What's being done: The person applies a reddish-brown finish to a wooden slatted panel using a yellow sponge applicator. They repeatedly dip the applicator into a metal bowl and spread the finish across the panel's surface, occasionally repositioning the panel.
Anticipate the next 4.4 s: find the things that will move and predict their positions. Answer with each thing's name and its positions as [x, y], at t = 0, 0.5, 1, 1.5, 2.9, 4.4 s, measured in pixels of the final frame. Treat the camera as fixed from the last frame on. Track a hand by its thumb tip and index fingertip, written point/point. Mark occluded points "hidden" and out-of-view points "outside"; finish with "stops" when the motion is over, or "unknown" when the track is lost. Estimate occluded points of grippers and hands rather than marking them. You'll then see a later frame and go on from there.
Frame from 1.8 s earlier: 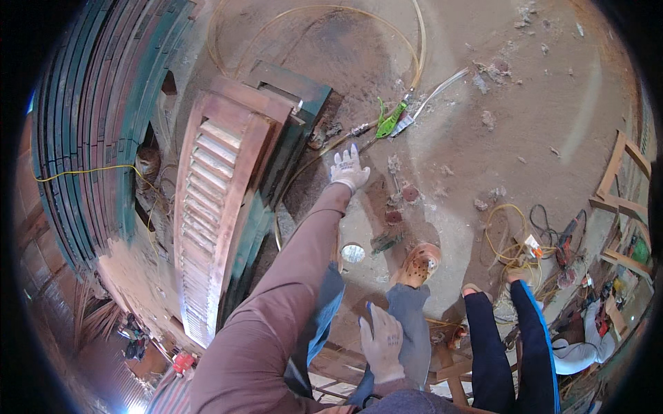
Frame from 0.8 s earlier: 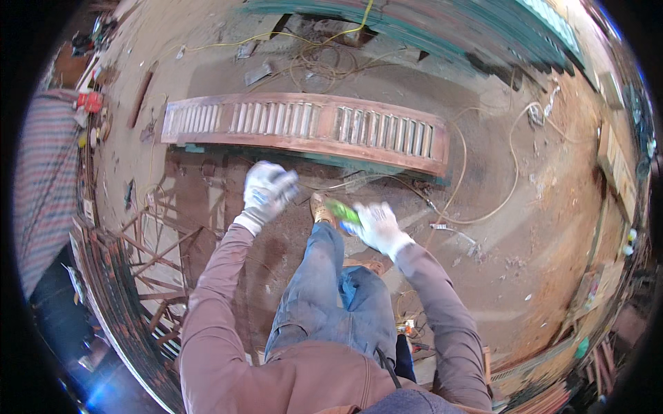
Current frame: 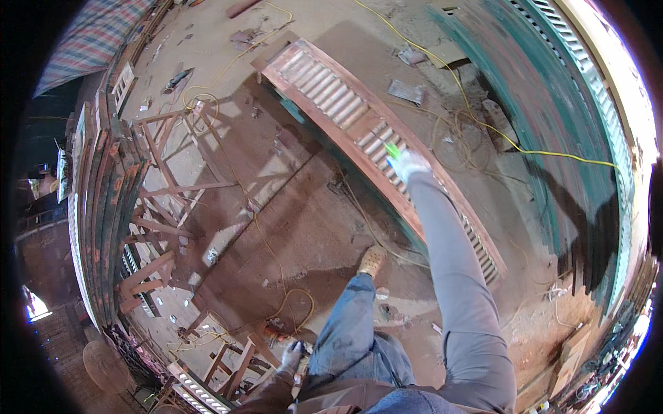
green air blow gun: [393, 151] [409, 172] [432, 232] [343, 137] [434, 172] [364, 101]
wooden louvered shutter panel: [381, 145] [381, 145] [381, 145] [382, 151] [403, 179] [364, 163]
left hand: [298, 342]/[302, 343] [309, 334]/[313, 336] [337, 243]/[339, 243] [366, 176]/[363, 180] [373, 165]/[374, 169] [346, 172]/[350, 176]
right hand: [393, 156]/[408, 157] [397, 176]/[410, 182] [426, 231]/[426, 242] [351, 123]/[358, 139] [444, 183]/[455, 184] [390, 96]/[393, 115]

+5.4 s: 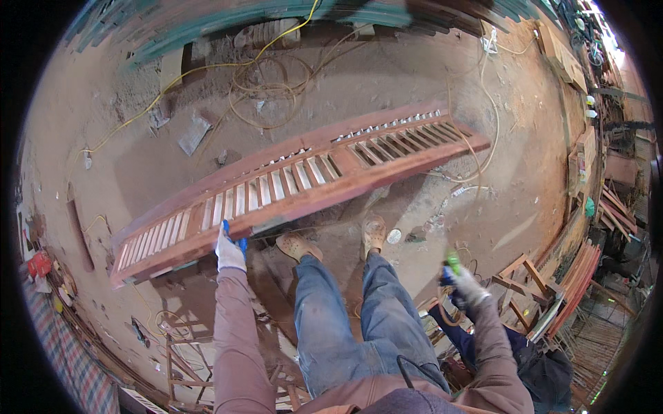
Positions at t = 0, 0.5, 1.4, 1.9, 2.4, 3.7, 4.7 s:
green air blow gun: [454, 264] [466, 188] [207, 261] [426, 230] [394, 198] [392, 209] hidden
wooden louvered shutter panel: [290, 184] [289, 170] [194, 217] [200, 215] [258, 192] [242, 201] [227, 302]
left hand: [222, 221]/[228, 219] [204, 172]/[196, 200] [215, 171]/[199, 202] [216, 174]/[203, 205] [214, 179]/[198, 212] [226, 208]/[220, 218] [277, 310]/[262, 302]
right hand: [444, 268]/[441, 264] [445, 187]/[446, 197] [208, 271]/[212, 257] [421, 240]/[431, 229] [389, 215]/[400, 209] [337, 181]/[317, 165] [430, 281]/[393, 254]

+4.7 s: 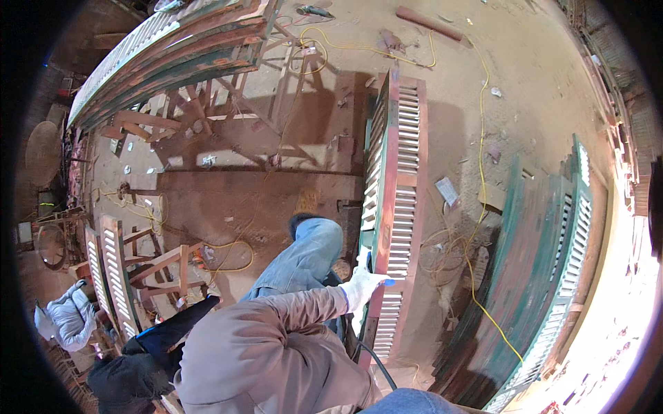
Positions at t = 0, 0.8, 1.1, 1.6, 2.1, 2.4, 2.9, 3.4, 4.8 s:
wooden louvered shutter panel: [379, 223] [380, 20] outside outside outside outside outside outside [151, 6]
left hand: [389, 281]/[379, 258] [402, 44]/[389, 48] outside/[393, 3] outside outside outside outside outside outside
right hand: [356, 354]/[373, 335] [410, 125]/[424, 108] [428, 46]/[430, 36] outside outside outside outside outside [141, 12]/[140, 19]

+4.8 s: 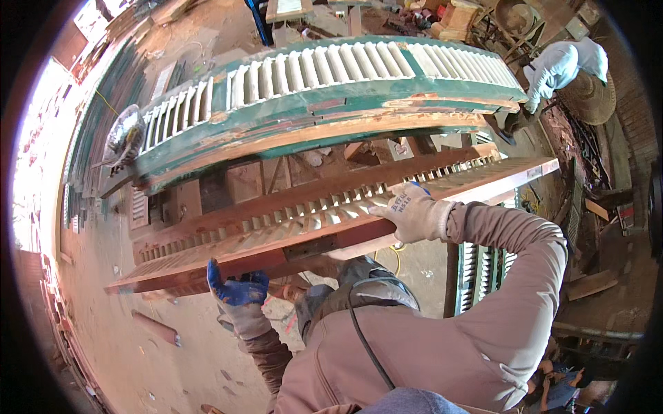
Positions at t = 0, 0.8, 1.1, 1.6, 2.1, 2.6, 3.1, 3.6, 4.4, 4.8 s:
wooden louvered shutter panel: [326, 230] [368, 209] [343, 208] [266, 220] [250, 235] [191, 255] [189, 238] [188, 246] [347, 215] [432, 187]
yellow-handled putty knife: [131, 140] [131, 140] [131, 140] [131, 140] [131, 140] [131, 140] [137, 99] [117, 100] [425, 167] [542, 207]
left hand: [211, 269]/[223, 255] [245, 268]/[242, 257] [240, 226]/[254, 219] [225, 236]/[212, 229] [228, 203]/[227, 213] [230, 212]/[228, 225] [243, 202]/[241, 213] [234, 201]/[232, 215] [291, 238]/[265, 203] [365, 209]/[356, 179]
right hand: [397, 232]/[378, 209] [401, 234]/[385, 216] [387, 193]/[377, 181] [385, 178]/[376, 165] [375, 192]/[369, 167] [162, 158]/[169, 135] [136, 112]/[141, 97] [116, 85]/[130, 87] [431, 156]/[425, 145] [538, 201]/[536, 194]

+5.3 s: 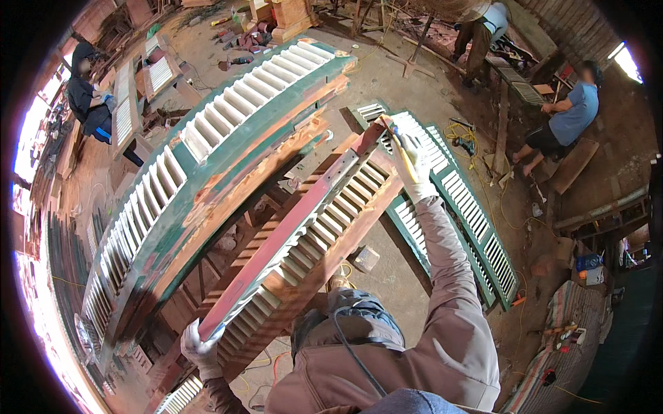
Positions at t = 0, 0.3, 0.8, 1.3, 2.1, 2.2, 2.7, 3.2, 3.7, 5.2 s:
wooden louvered shutter panel: [285, 254] [289, 248] [295, 251] [295, 253] [291, 253] [292, 252] [292, 253] [297, 247] [304, 255] [232, 318]
yellow-handled putty knife: [400, 148] [386, 165] [399, 162] [402, 170] [411, 154] [412, 138] [412, 136] [412, 157] [410, 163] [272, 335]
left hand: [221, 328]/[198, 321] [223, 328]/[200, 322] [226, 333]/[204, 326] [227, 335]/[203, 327] [224, 331]/[201, 325] [223, 331]/[201, 324] [223, 332]/[200, 325] [223, 337]/[201, 330] [228, 342]/[207, 336] [226, 320]/[202, 317]
right hand: [397, 147]/[396, 130] [391, 165]/[387, 148] [401, 161]/[395, 147] [404, 168]/[396, 155] [409, 152]/[407, 141] [410, 136]/[408, 130] [406, 136]/[404, 129] [408, 163]/[403, 151] [405, 165]/[399, 150] [290, 296]/[271, 292]

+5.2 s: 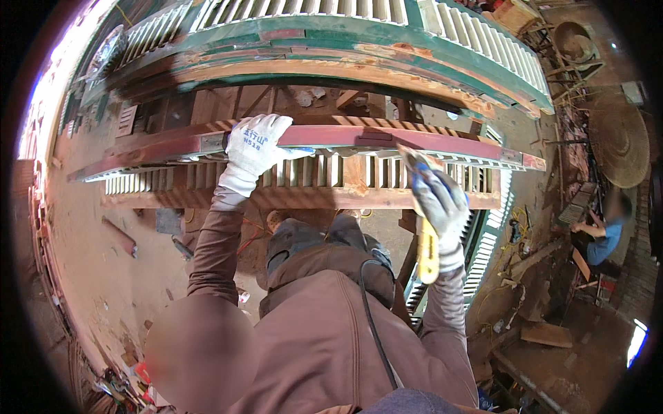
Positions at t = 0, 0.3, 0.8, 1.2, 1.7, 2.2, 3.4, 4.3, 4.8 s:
wooden louvered shutter panel: [316, 155] [318, 154] [311, 157] [315, 157] [313, 158] [316, 160] [321, 161] [204, 161] [183, 153]
yellow-handled putty knife: [423, 215] [400, 198] [394, 203] [383, 207] [338, 223] [382, 206] [377, 209] [329, 104] [338, 84]
left hand: [306, 152]/[285, 125] [306, 154]/[288, 125] [300, 156]/[288, 128] [301, 162]/[293, 126] [309, 161]/[294, 129] [301, 162]/[294, 132] [307, 159]/[297, 130] [245, 159]/[227, 126] [127, 166]/[114, 137]
right hand: [419, 195]/[417, 177] [396, 185]/[385, 166] [392, 188]/[399, 164] [381, 187]/[392, 164] [338, 201]/[337, 175] [383, 191]/[387, 169] [375, 192]/[386, 171] [320, 97]/[322, 80] [321, 82]/[328, 66]

